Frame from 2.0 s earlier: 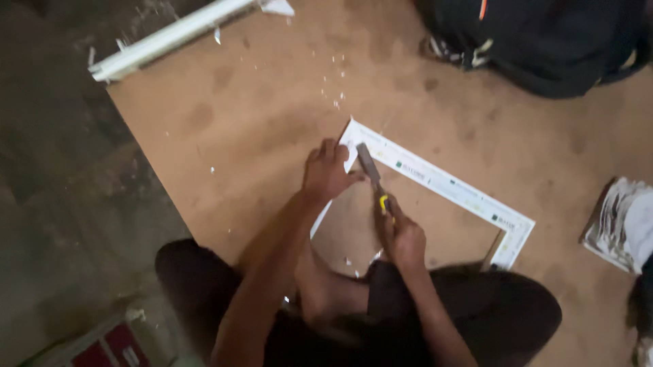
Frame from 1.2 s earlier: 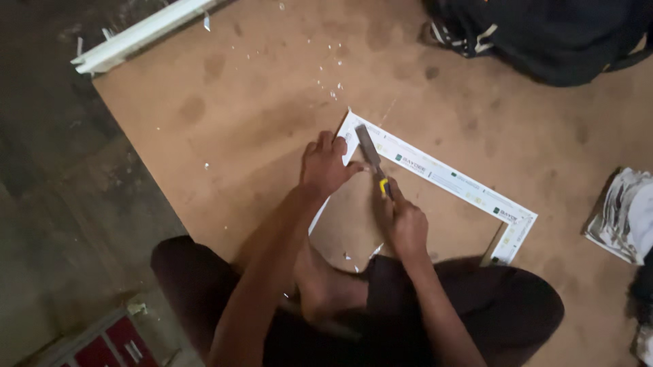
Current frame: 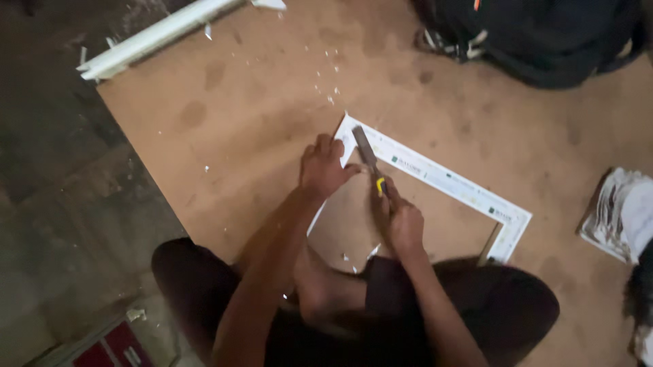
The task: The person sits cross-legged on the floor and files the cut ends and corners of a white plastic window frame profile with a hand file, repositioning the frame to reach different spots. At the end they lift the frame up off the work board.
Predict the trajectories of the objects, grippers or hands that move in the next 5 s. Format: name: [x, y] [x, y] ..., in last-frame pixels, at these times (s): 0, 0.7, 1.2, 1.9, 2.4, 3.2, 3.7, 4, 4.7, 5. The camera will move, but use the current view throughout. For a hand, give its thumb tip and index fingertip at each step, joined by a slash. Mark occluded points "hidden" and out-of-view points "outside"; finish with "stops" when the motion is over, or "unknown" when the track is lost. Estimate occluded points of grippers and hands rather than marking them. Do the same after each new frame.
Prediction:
chisel-like hand file with yellow and black handle: [379, 177] [377, 184] [375, 180] [374, 181] [370, 183] [365, 181] [364, 171] [364, 174] [392, 141] [438, 201]
left hand: [360, 170]/[340, 148] [362, 177]/[340, 152] [361, 176]/[340, 151] [361, 175]/[340, 149] [358, 169]/[341, 151] [351, 164]/[340, 154] [348, 164]/[340, 153] [350, 165]/[340, 152] [357, 142]/[334, 125] [352, 127]/[342, 127]
right hand: [384, 202]/[390, 181] [383, 206]/[389, 186] [380, 202]/[386, 181] [377, 202]/[383, 181] [375, 205]/[381, 185] [368, 200]/[374, 183] [368, 196]/[374, 177] [367, 194]/[373, 176] [397, 162]/[399, 144] [435, 223]/[443, 203]

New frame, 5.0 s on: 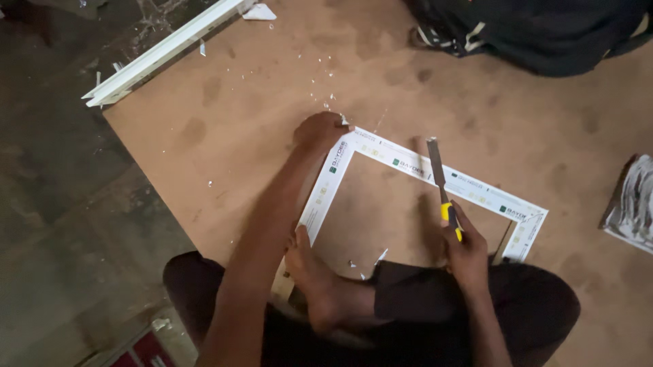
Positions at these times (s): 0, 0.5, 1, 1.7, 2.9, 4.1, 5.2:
chisel-like hand file with yellow and black handle: [445, 201] [433, 201] [400, 206] [393, 196] [381, 201] [359, 165] [386, 227]
left hand: [352, 130]/[342, 131] [343, 124]/[330, 103] [329, 115]/[311, 93] [330, 111]/[311, 89] [327, 110]/[308, 87] [323, 107]/[308, 88] [295, 168]/[319, 169]
right hand: [443, 224]/[451, 202] [433, 225]/[439, 208] [406, 227]/[412, 207] [398, 216]/[403, 196] [387, 220]/[391, 200] [366, 181]/[372, 164] [387, 247]/[396, 223]

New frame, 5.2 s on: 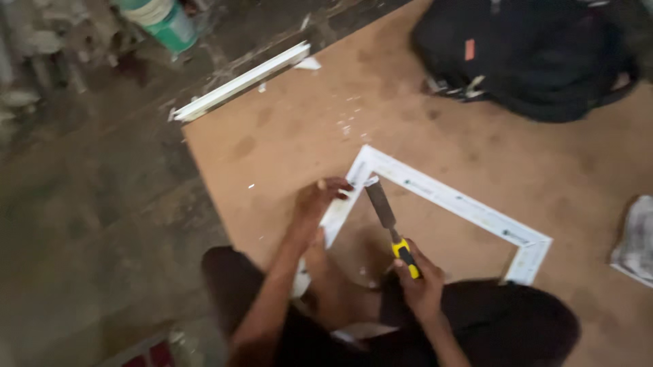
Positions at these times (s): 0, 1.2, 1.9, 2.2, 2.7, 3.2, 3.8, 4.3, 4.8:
chisel-like hand file with yellow and black handle: [397, 240] [316, 317] [435, 278] [432, 260] [447, 216] [441, 152] [425, 136] [471, 201] [514, 257]
left hand: [324, 181]/[343, 184] [235, 232]/[243, 220] [386, 189]/[385, 157] [397, 213]/[400, 200] [391, 217]/[391, 219] [376, 191]/[363, 174] [375, 191]/[360, 173] [377, 176]/[376, 162] [375, 171]/[374, 165]
right hand: [397, 258]/[406, 237] [333, 338]/[332, 313] [435, 306]/[434, 301] [441, 291]/[445, 278] [414, 223]/[420, 210] [399, 160]/[399, 161] [394, 148]/[395, 149] [424, 211]/[425, 210] [455, 246]/[453, 245]

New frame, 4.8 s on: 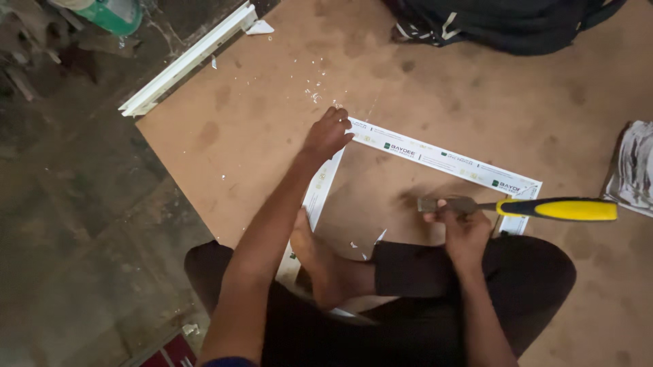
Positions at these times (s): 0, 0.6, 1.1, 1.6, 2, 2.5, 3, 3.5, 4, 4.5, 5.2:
chisel-like hand file with yellow and black handle: [505, 207] [494, 209] [492, 206] [491, 204] [490, 202] [485, 202] [488, 200] [484, 201] [481, 199] stops
left hand: [351, 136]/[349, 129] [346, 123]/[346, 122] [364, 125]/[345, 84] [356, 116]/[358, 97] [342, 116]/[343, 107] [350, 128]/[348, 126] [325, 104]/[319, 93] [351, 139]/[353, 129] [350, 138]/[349, 123] [349, 140]/[355, 129] [354, 132]/[342, 112]

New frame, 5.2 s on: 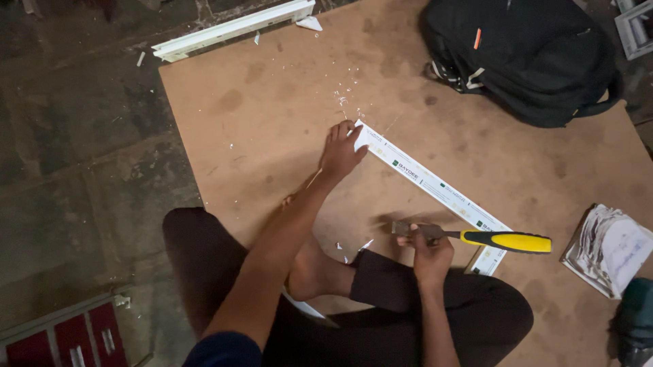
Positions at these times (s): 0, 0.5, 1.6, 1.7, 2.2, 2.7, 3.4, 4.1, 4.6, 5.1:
chisel-like hand file with yellow and black handle: [465, 236] [465, 237] [457, 230] [452, 231] [400, 228] [377, 194] [374, 185] [376, 182] [374, 180] [376, 168]
left hand: [366, 148]/[361, 126] [366, 146]/[363, 121] [353, 114]/[353, 112] [346, 120]/[342, 114] [372, 204]/[370, 209] [375, 149]/[369, 156] [369, 160]/[361, 145] [368, 161]/[361, 148] [367, 158]/[361, 150] [362, 155]/[356, 145]
right hand: [415, 228]/[416, 225] [415, 228]/[415, 226] [409, 222]/[409, 219] [404, 221]/[405, 218] [375, 216]/[367, 219] [379, 222]/[389, 206] [375, 210]/[386, 193] [377, 204]/[387, 186] [376, 205]/[386, 189] [378, 192]/[387, 177]

